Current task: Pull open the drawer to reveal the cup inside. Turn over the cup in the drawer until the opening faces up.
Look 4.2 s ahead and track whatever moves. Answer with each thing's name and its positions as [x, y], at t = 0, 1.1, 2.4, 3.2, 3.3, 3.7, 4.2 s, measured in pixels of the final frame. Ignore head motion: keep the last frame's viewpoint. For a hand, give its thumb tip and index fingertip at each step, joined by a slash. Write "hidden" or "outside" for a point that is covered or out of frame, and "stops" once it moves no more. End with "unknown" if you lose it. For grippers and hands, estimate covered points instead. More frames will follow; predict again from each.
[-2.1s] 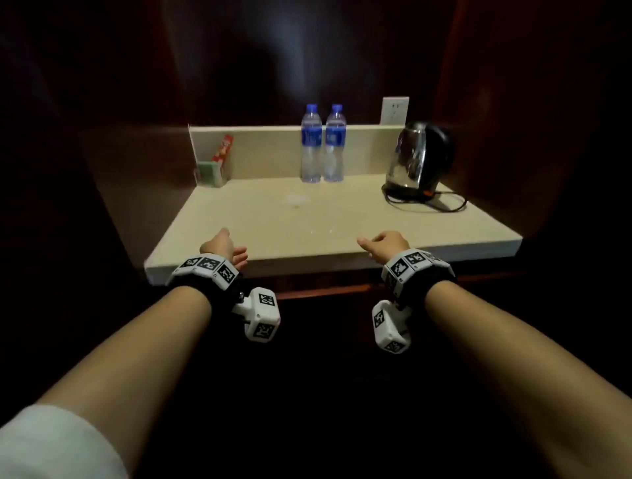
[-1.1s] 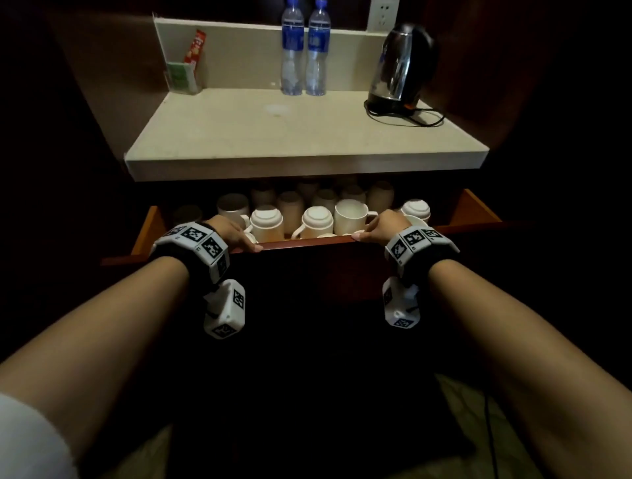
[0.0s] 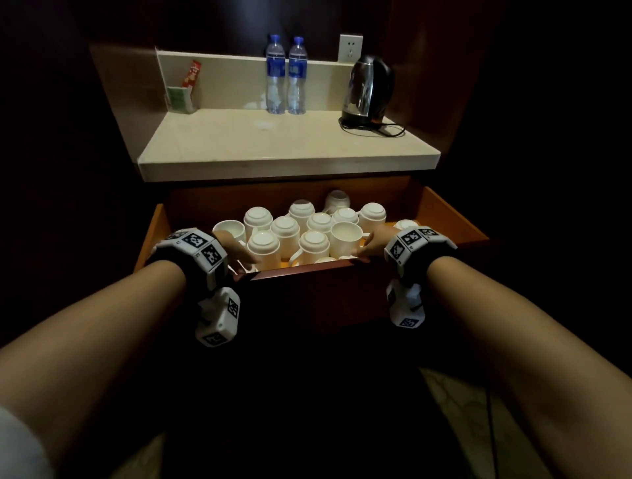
wooden drawer: [308, 249] [293, 253] stops
white mug: [258, 219] [255, 218] [250, 188] [252, 212] stops
left hand: [256, 268]/[247, 270] [233, 204]/[234, 209] [253, 190]/[238, 178] [236, 206]/[226, 192] [233, 207]/[225, 195] [244, 204]/[242, 197] [267, 206]/[265, 201]
right hand: [343, 256]/[355, 251] [262, 229]/[251, 207] [264, 173]/[261, 190] [263, 208]/[266, 209] [263, 210]/[265, 210] [266, 207]/[272, 209] [281, 237]/[279, 221]

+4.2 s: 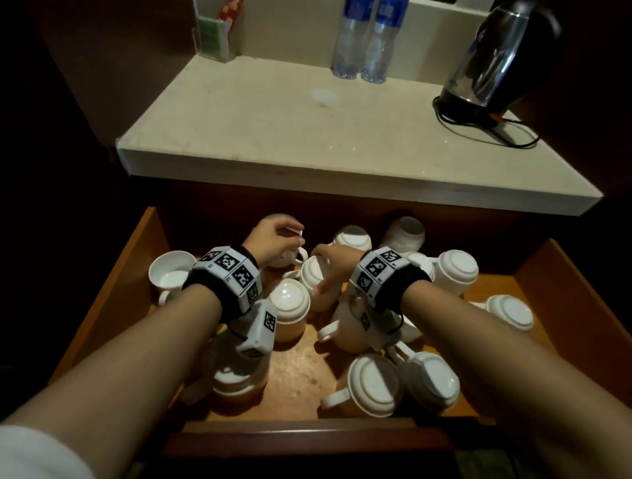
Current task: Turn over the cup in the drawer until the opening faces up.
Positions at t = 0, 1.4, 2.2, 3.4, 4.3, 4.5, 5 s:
white mug: [318, 279] [326, 226] [325, 270] [301, 277] stops
white mug: [288, 308] [288, 308] [288, 308] [274, 313] [305, 208] [288, 215] [288, 262]
left hand: [302, 239]/[302, 227] [326, 251]/[305, 185] [294, 234]/[300, 213] [255, 237]/[265, 219] [284, 231]/[283, 207] [279, 242]/[279, 203] [274, 280]/[295, 227]
right hand: [315, 292]/[317, 257] [361, 191]/[337, 242] [350, 261]/[348, 255] [275, 331]/[269, 288] [323, 221]/[322, 201] [305, 234]/[308, 215] [309, 253]/[316, 267]

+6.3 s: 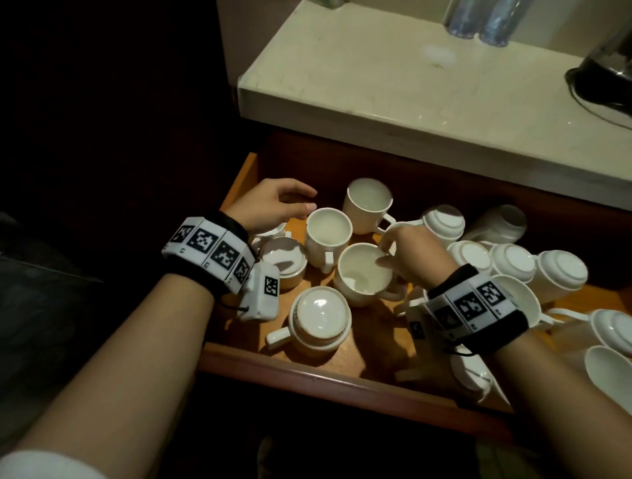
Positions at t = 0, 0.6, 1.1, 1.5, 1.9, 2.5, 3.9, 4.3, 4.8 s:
white mug: [362, 274] [350, 256] stops
wide white mug with square handle: [319, 321] [314, 322] [326, 297] [354, 244] [343, 200] [324, 235] [323, 317] stops
left hand: [316, 204]/[319, 190] [311, 210]/[313, 196] [311, 177]/[320, 188] [308, 159]/[323, 181] [325, 216]/[335, 160] [328, 239]/[342, 163] [265, 225]/[276, 210] [256, 216]/[266, 204] [248, 214]/[264, 204]
right hand: [377, 258]/[382, 249] [322, 347]/[286, 282] [332, 311]/[306, 252] [379, 244]/[367, 198] [362, 226]/[368, 185] [385, 168]/[356, 224] [313, 274]/[306, 256] [286, 282]/[276, 243] [283, 270]/[260, 244]

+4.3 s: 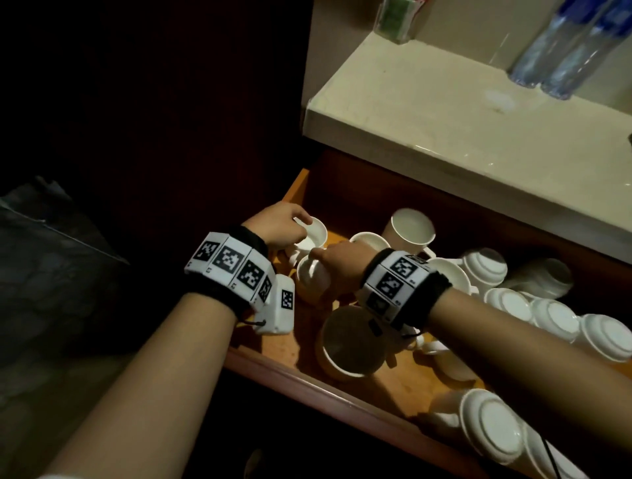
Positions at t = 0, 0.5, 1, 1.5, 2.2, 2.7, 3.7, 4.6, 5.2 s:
short white cup: [312, 278] [313, 282] [341, 233] [329, 218] [312, 282] stops
white mug: [454, 360] [454, 360] [454, 360] [454, 360] [454, 360] [454, 360] [491, 351] [579, 275] [541, 308]
left hand: [303, 232]/[312, 221] [295, 228]/[310, 220] [321, 182]/[316, 205] [341, 233]/[319, 170] [307, 220]/[314, 207] [324, 218]/[332, 204] [478, 280]/[486, 273] [530, 299]/[515, 249] [504, 329]/[525, 268]
right hand: [321, 300]/[315, 260] [319, 288]/[299, 258] [344, 265]/[343, 210] [365, 186]/[351, 205] [327, 263]/[323, 257] [339, 251]/[337, 249] [481, 371]/[472, 312] [589, 299]/[577, 275] [579, 277]/[540, 285]

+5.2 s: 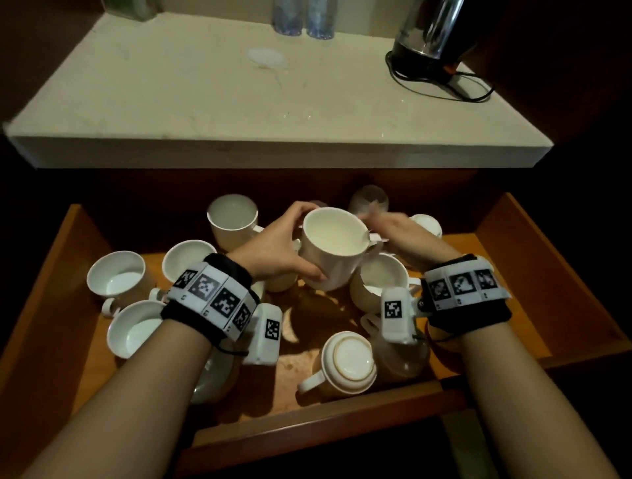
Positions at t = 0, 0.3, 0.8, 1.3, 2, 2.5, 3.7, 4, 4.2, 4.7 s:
white mug: [333, 247] [328, 282] [317, 305] stops
white mug: [338, 247] [338, 247] [338, 247] [338, 252] [334, 210] [303, 214] [331, 252] stops
left hand: [324, 277]/[322, 212] [327, 277]/[333, 222] [295, 219]/[288, 213] [296, 219]/[290, 215] [318, 241]/[287, 196] [316, 232]/[274, 156] [288, 225]/[287, 214] [282, 225]/[283, 215] [280, 223]/[281, 212] [282, 220]/[271, 206]
right hand: [353, 205]/[341, 221] [345, 265]/[341, 267] [330, 285]/[324, 278] [333, 254]/[336, 222] [339, 207]/[344, 188] [325, 182]/[321, 197] [349, 239]/[340, 228] [319, 218]/[322, 195] [311, 233]/[307, 197] [310, 231]/[310, 193]

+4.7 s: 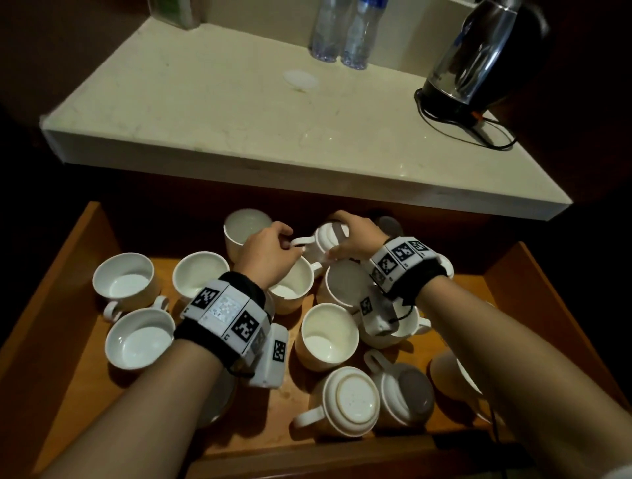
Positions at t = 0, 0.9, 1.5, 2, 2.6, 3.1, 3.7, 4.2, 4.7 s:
white mug: [329, 243] [313, 234] [332, 218] [327, 236] [336, 246] stops
white mug with stained base ring: [347, 401] [347, 401] [347, 401] [347, 401] [347, 401] [348, 402] [348, 399] [381, 348] [374, 267]
left hand: [301, 244]/[290, 227] [334, 256]/[298, 181] [314, 225]/[300, 190] [301, 229]/[309, 215] [311, 243]/[326, 234] [323, 266]/[336, 259] [313, 267]/[328, 261] [345, 231]/[354, 263] [372, 299]/[354, 209]
right hand: [324, 256]/[328, 218] [350, 211]/[331, 223] [357, 210]/[353, 209] [351, 233]/[352, 236] [346, 251]/[354, 251] [333, 393]/[388, 383] [347, 389]/[368, 380] [402, 333]/[439, 326] [414, 290]/[397, 282]

